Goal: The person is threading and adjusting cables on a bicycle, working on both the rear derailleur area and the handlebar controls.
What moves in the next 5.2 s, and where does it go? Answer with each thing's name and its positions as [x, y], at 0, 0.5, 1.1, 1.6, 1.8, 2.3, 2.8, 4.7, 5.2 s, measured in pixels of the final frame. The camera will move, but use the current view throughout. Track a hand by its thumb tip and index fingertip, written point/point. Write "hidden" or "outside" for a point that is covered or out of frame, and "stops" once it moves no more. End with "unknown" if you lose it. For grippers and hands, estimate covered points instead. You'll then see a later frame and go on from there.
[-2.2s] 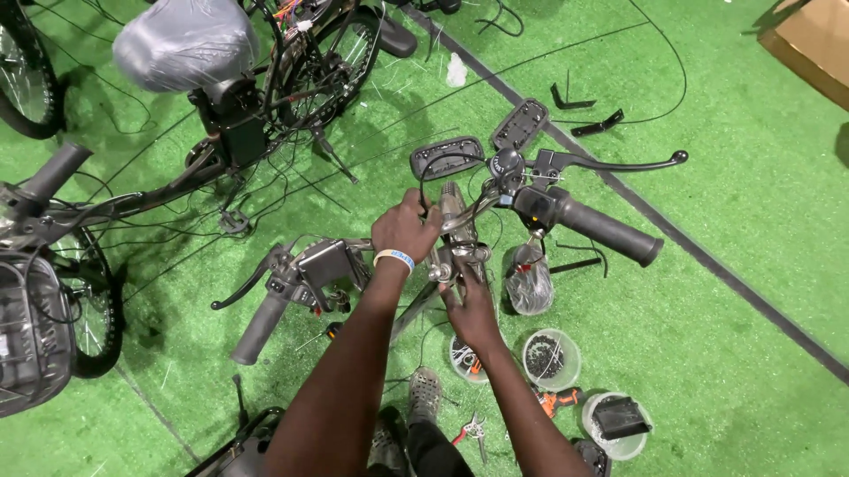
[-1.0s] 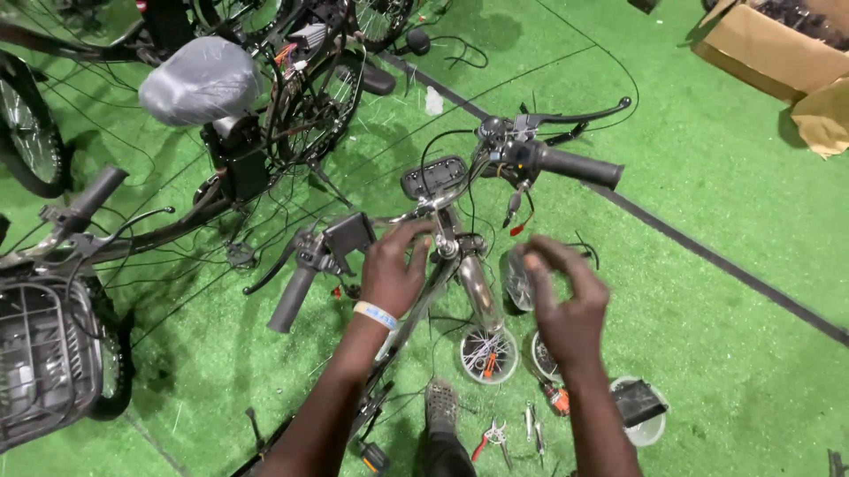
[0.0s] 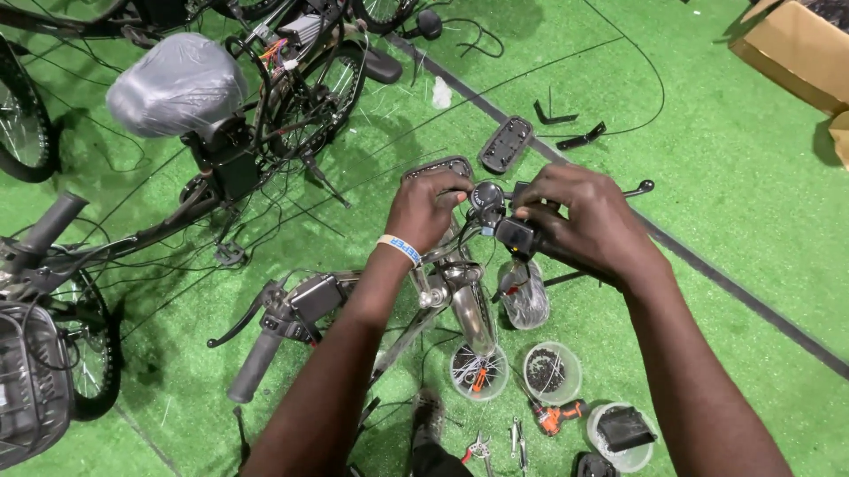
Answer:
small silver wrench: [513, 441] [513, 441] [513, 441] [513, 441] [513, 441] [513, 441] [513, 441] [513, 441] outside
black gear shift cable: [454, 189] [456, 191] [467, 182] [472, 184] [471, 178] outside stops
left hand: [457, 195]/[470, 191] [457, 197]/[471, 191] [464, 184]/[477, 179] [454, 183]/[476, 172] [452, 192]/[474, 171] [368, 399]/[372, 374] outside/[275, 468] [227, 358]/[230, 362] unknown
right hand: [526, 212]/[521, 206] [509, 209]/[509, 202] [508, 190]/[496, 180] [514, 190]/[488, 182] [512, 189]/[490, 178] [480, 339]/[482, 325] outside [522, 410]/[528, 412] [449, 462]/[445, 469]

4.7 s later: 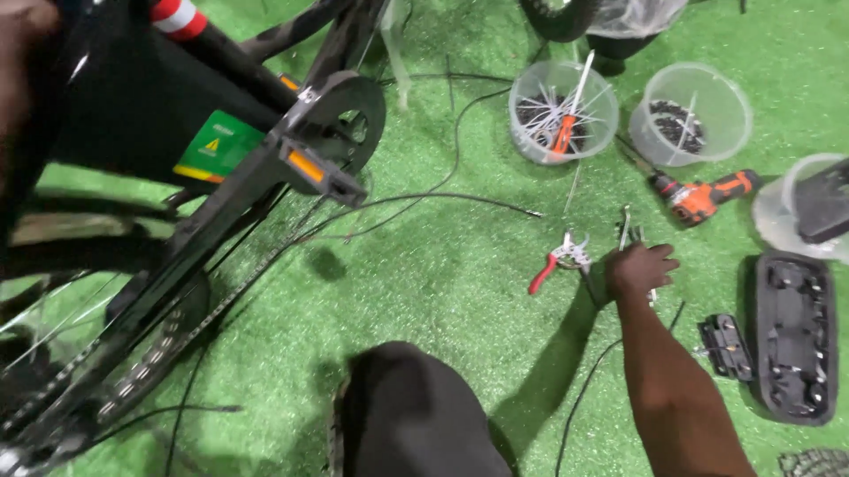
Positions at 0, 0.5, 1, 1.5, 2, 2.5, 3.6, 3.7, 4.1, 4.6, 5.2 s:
small silver wrench: [624, 232] [557, 263] [252, 366] [226, 355] [222, 372] [132, 468] [113, 472] [119, 469] [126, 460] [133, 459] [193, 379]
black gear shift cable: [285, 248] [285, 248] [285, 248] [285, 248] [285, 248] [188, 465] outside outside outside [200, 464] [215, 402]
right hand: [622, 251]/[631, 255] [540, 251]/[532, 265] [238, 363]/[241, 357] [183, 350]/[196, 345] [174, 355]/[185, 356] outside [60, 463]/[60, 454] [64, 459]/[67, 453] [73, 452]/[79, 451] [82, 454]/[93, 448] [159, 393]/[175, 379]

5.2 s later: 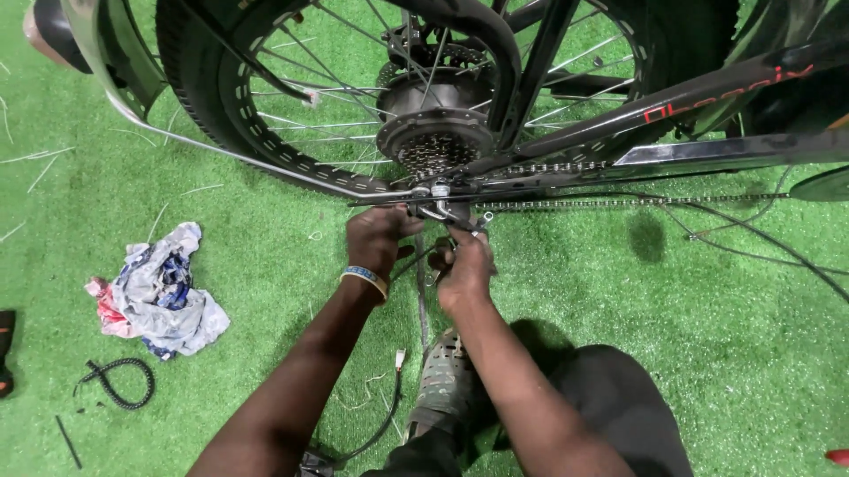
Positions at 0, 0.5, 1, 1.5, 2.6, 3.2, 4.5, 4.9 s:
small silver wrench: [467, 240] [475, 229] [484, 245] [518, 262] [486, 290] [672, 230] [649, 211] [657, 221]
black gear shift cable: [411, 261] [414, 263] [423, 262] [437, 275] [462, 242] [457, 252] [466, 262] [465, 269]
left hand: [400, 210]/[402, 213] [401, 204]/[403, 199] [362, 204]/[358, 197] [373, 228]/[368, 220] [408, 210]/[409, 202] [392, 209]/[391, 211] [397, 223]/[405, 229] [402, 221]/[409, 228]
right hand: [450, 226]/[460, 227] [450, 235]/[467, 216] [473, 222]/[479, 212] [514, 244]/[517, 237] [486, 277]/[476, 288] [681, 204]/[699, 198] [677, 195]/[670, 189] [679, 192]/[673, 193]

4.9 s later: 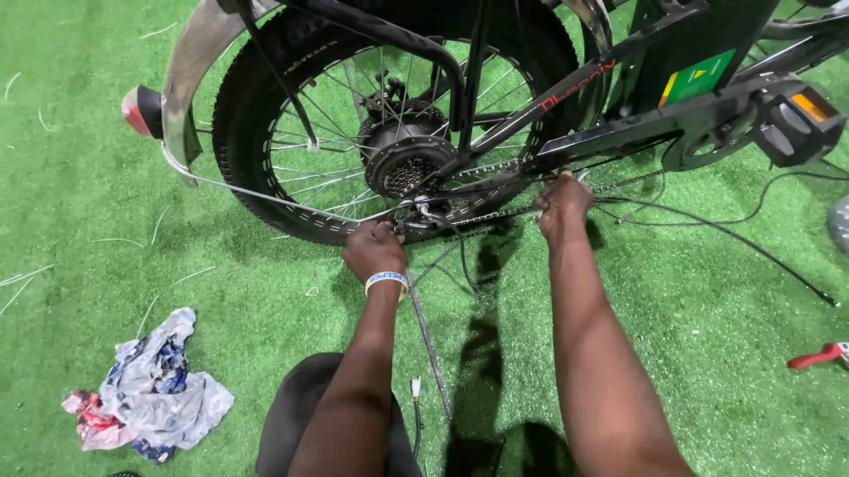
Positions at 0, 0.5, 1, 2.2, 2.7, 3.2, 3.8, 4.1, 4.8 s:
small silver wrench: [561, 195] [405, 255] [422, 240] [451, 235] [462, 227] [457, 272] [412, 270] [403, 249] [434, 242]
black gear shift cable: [438, 260] [383, 297] [390, 275] [407, 252] [409, 253] [419, 239] [419, 236] [389, 273] [396, 262]
left hand: [383, 228]/[390, 232] [382, 214]/[386, 226] [385, 208]/[382, 213] [392, 197]/[397, 201] [394, 201]/[400, 205] [392, 196]/[393, 199] stops
right hand: [568, 173]/[565, 174] [412, 242]/[399, 247] [432, 221]/[428, 220] [437, 210]/[432, 208] [441, 207]/[435, 207] [460, 256]/[464, 270] [417, 274]/[414, 271] [405, 234]/[396, 240] [434, 213]/[418, 207]

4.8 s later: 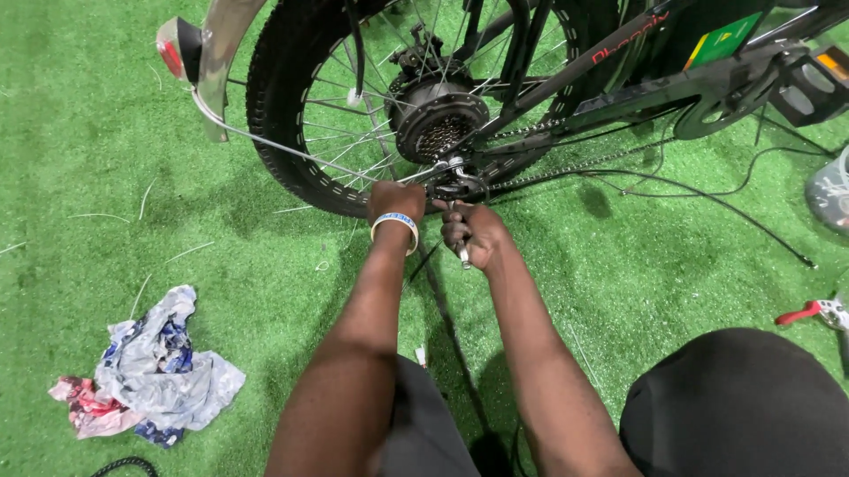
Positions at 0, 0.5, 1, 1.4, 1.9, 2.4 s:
small silver wrench: [459, 238] [488, 229] [439, 251] [449, 226] [446, 232] [443, 238]
black gear shift cable: [424, 262] [433, 258] [413, 279] [419, 270] [414, 275] [409, 284]
right hand: [457, 207]/[441, 202] [472, 209]/[465, 208] [460, 224]/[458, 219] [455, 204]/[451, 200] stops

